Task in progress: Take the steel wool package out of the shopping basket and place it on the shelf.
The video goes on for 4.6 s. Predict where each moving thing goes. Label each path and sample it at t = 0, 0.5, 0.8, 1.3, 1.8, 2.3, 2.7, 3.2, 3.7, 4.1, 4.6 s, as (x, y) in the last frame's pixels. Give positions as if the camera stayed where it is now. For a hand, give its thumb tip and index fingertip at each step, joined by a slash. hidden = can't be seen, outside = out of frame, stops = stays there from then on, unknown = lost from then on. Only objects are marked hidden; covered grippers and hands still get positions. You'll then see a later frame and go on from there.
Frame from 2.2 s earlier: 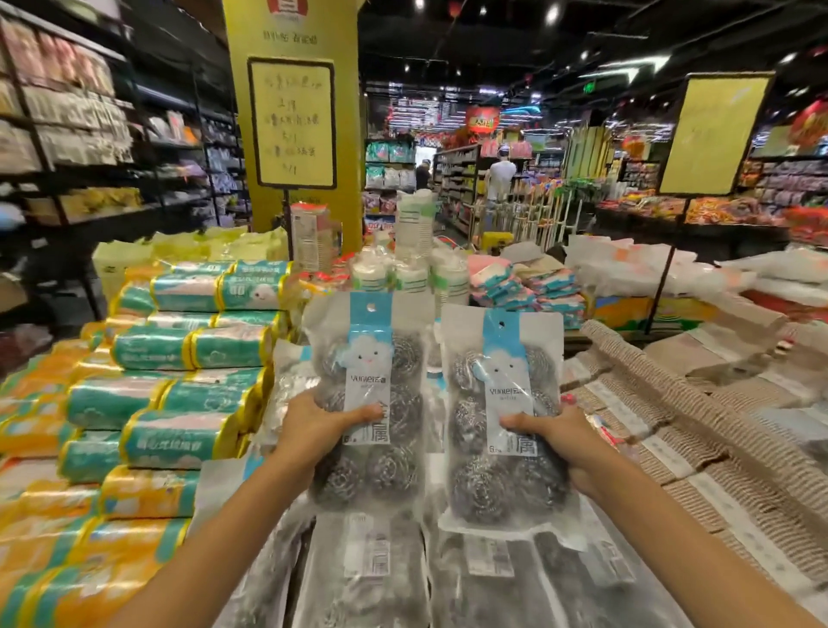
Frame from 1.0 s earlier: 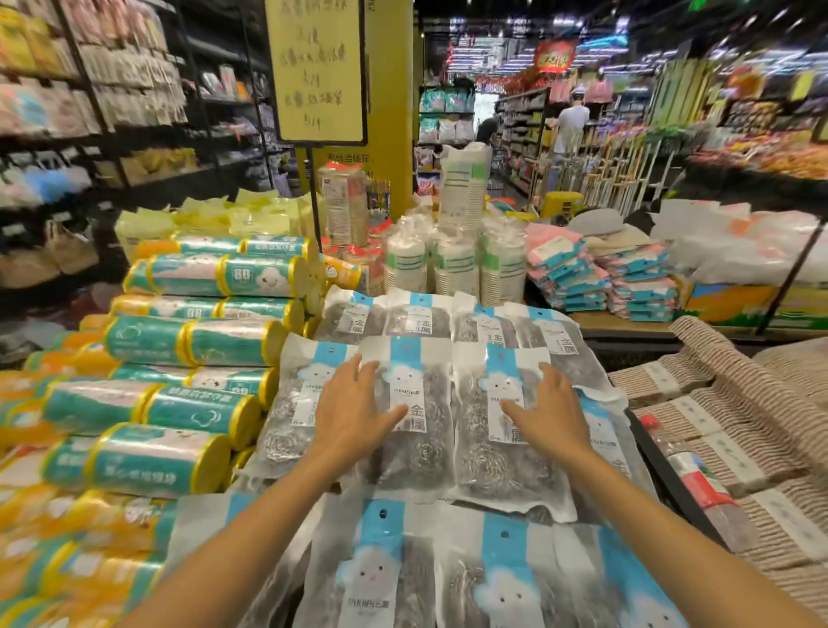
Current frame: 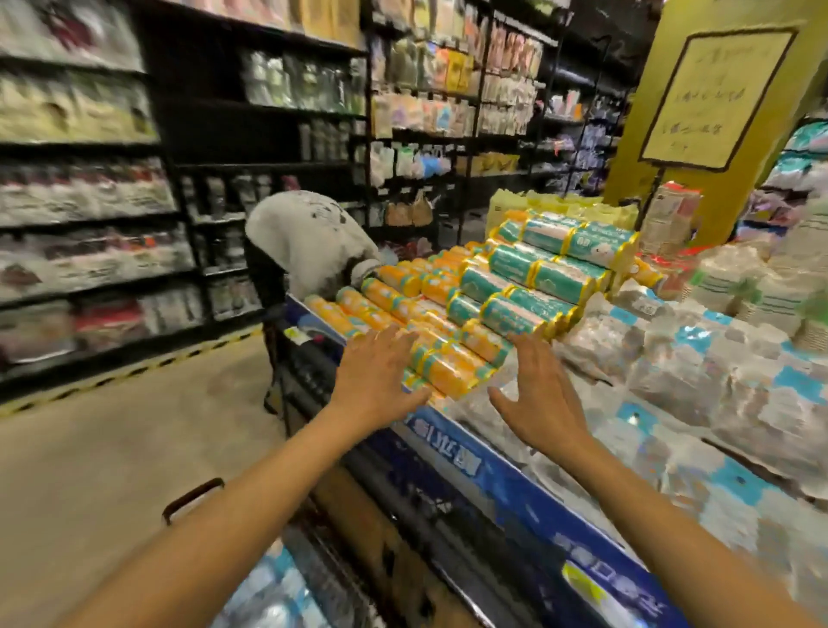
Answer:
steel wool pack with blue label: hidden (238, 593) (238, 593) (238, 593) (238, 593) (238, 593) (238, 593) (242, 587) (217, 578) (216, 525) (198, 447)
steel wool pack with blue label: hidden outside outside outside outside outside outside outside outside (233, 595) (210, 551)
left hand: (436, 384)/(418, 323) (127, 571)/(100, 478) outside (28, 540)/(56, 468) (175, 481)/(199, 436) (240, 521)/(259, 501) (234, 590)/(257, 555) (229, 606)/(230, 587) (215, 592)/(199, 579) (202, 541)/(208, 532) (168, 460)/(202, 451)
right hand: (487, 382)/(513, 331) (188, 544)/(211, 452) (70, 568)/(110, 475) (87, 533)/(144, 468) (205, 482)/(247, 445) (261, 552)/(294, 532) outside outside outside (211, 607)/(219, 606) (151, 552)/(206, 585)

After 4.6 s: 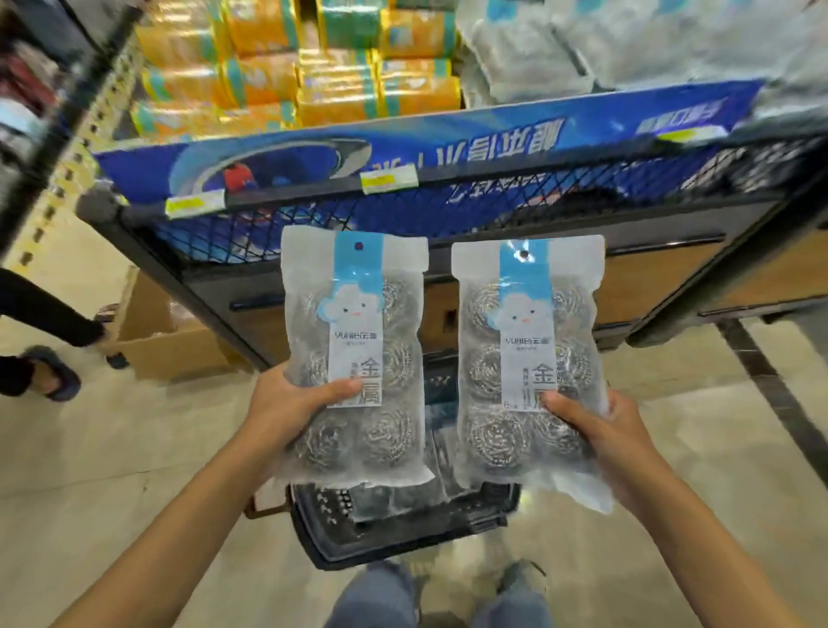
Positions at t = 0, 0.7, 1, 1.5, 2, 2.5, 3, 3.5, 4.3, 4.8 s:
steel wool pack with blue label: (356, 356) (701, 165) (816, 12) outside outside outside outside outside (554, 1) (554, 1)
steel wool pack with blue label: (528, 363) outside outside outside outside outside outside stops
left hand: (364, 389)/(347, 363) (721, 196)/(682, 168) outside/(786, 20) outside outside outside outside outside outside outside
right hand: (533, 404)/(536, 386) outside outside outside outside outside outside outside outside outside

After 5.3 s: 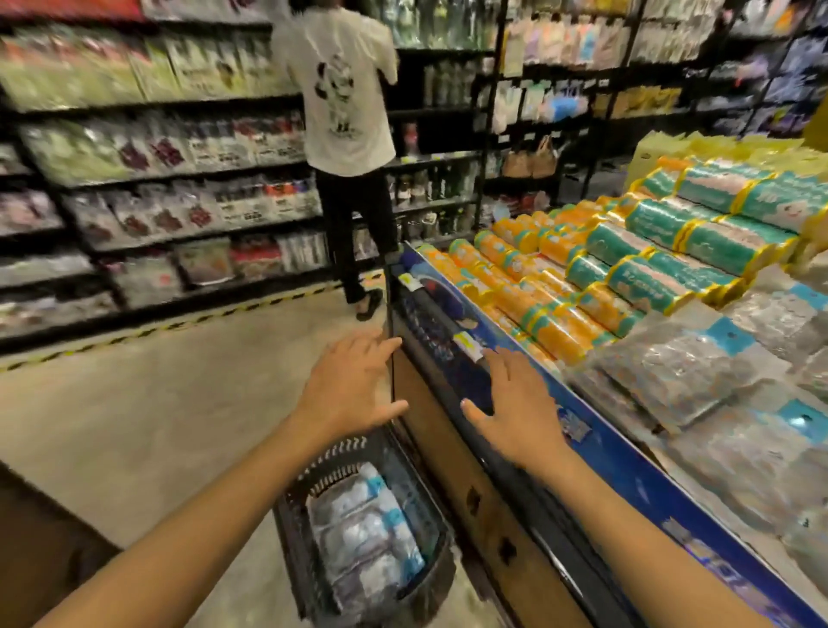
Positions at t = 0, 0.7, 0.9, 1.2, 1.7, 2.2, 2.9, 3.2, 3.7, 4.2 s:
steel wool pack with blue label: (344, 497) (344, 497) (344, 497) (344, 497) (344, 497) (344, 497) (350, 492) (348, 490) (344, 453) (339, 386)
steel wool pack with blue label: (358, 536) (358, 536) (358, 536) (358, 536) (358, 536) (358, 536) (364, 533) (360, 532) (354, 506) (345, 447)
left hand: (411, 404)/(397, 338) (140, 444)/(150, 379) (161, 433)/(175, 378) (228, 399)/(245, 358) (312, 409)/(332, 387) (342, 486)/(358, 465) (344, 504)/(344, 492) (341, 501)/(335, 491) (338, 462)/(340, 457) (331, 391)/(340, 389)
right hand: (458, 398)/(485, 350) (207, 440)/(249, 390) (218, 435)/(262, 391) (274, 413)/(313, 384) (328, 434)/(358, 425) (354, 510)/(378, 512) (355, 528)/(380, 553) (353, 520)/(363, 543) (347, 500)/(362, 504) (347, 439)/(361, 445)

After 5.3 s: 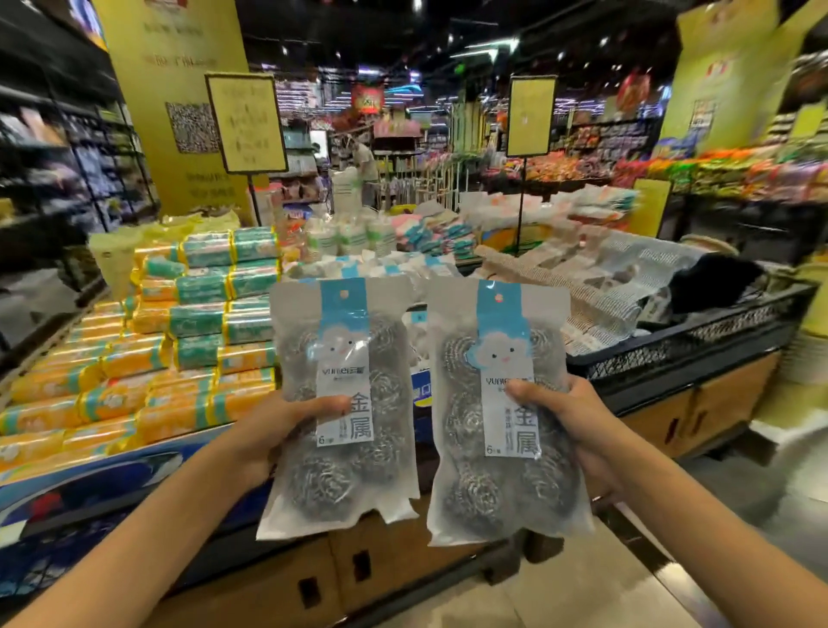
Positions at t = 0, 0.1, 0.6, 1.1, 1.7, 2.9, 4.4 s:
steel wool pack with blue label: (342, 404) (367, 376) (393, 300) (387, 311) (384, 328) stops
steel wool pack with blue label: (505, 408) (512, 386) (476, 309) (444, 321) (437, 333) (436, 323) (436, 323)
left hand: (360, 408)/(353, 388) (387, 384)/(374, 371) (399, 304)/(392, 306) (391, 312)/(386, 316) (387, 322)/(354, 318) (372, 516)/(303, 510) outside
right hand: (505, 387)/(504, 379) (511, 366)/(512, 361) (473, 295)/(473, 294) (439, 303)/(442, 309) (430, 313)/(443, 312) (376, 474)/(342, 431) outside

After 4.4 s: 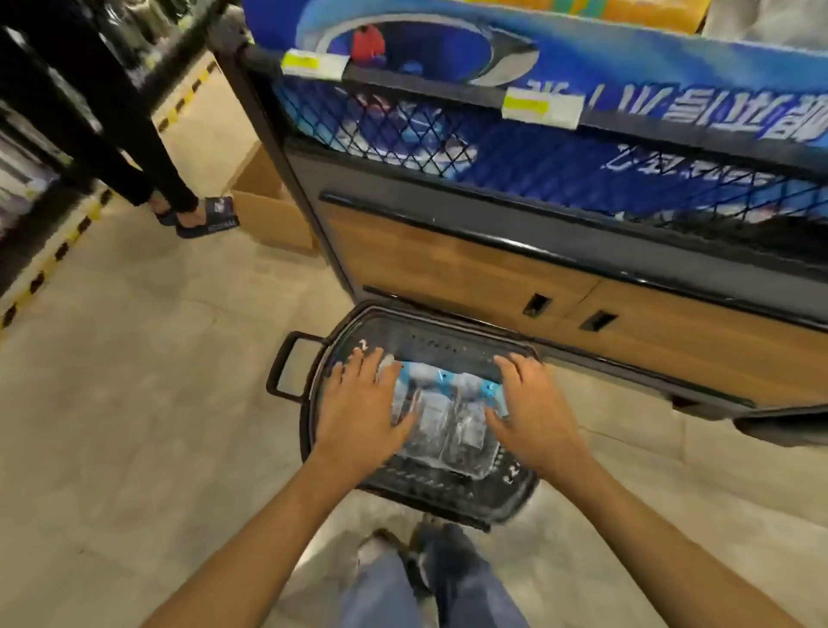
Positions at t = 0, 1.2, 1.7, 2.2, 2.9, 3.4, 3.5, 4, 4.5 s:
steel wool pack with blue label: (430, 417) (430, 409) (419, 410) (406, 395) (371, 262) (731, 219) outside hidden outside
steel wool pack with blue label: (474, 430) (475, 420) (467, 428) (465, 417) (551, 337) hidden hidden hidden hidden
left hand: (417, 406)/(395, 364) (439, 414)/(416, 408) (430, 415)/(405, 406) (411, 399)/(404, 390) (373, 263)/(378, 246) (816, 277)/(728, 165) unknown
right hand: (482, 402)/(499, 356) (464, 424)/(502, 413) (459, 429)/(479, 441) (458, 422)/(467, 415) (541, 347)/(561, 322) unknown

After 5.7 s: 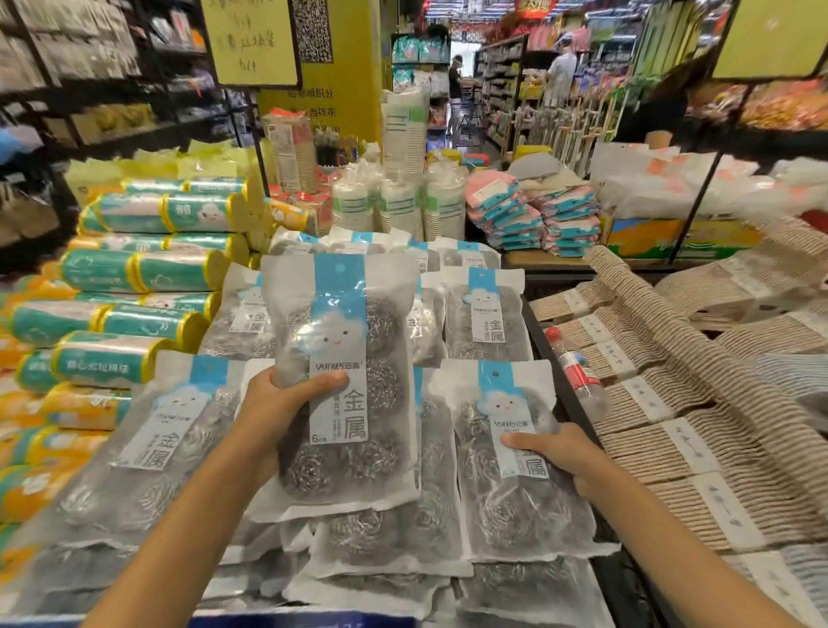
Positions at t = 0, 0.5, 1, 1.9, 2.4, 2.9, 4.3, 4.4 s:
steel wool pack with blue label: (339, 386) (286, 336) (237, 246) (295, 245) (286, 240) (286, 240) hidden hidden
left hand: (346, 378)/(341, 367) (292, 331)/(290, 317) (242, 230)/(245, 230) (298, 231)/(277, 229) (288, 251)/(270, 223) (191, 318)/(161, 266) unknown
right hand: (501, 443)/(512, 442) (427, 360)/(460, 323) (324, 282)/(343, 257) (333, 275)/(355, 268) (332, 275)/(353, 257) (256, 307)/(278, 270) unknown

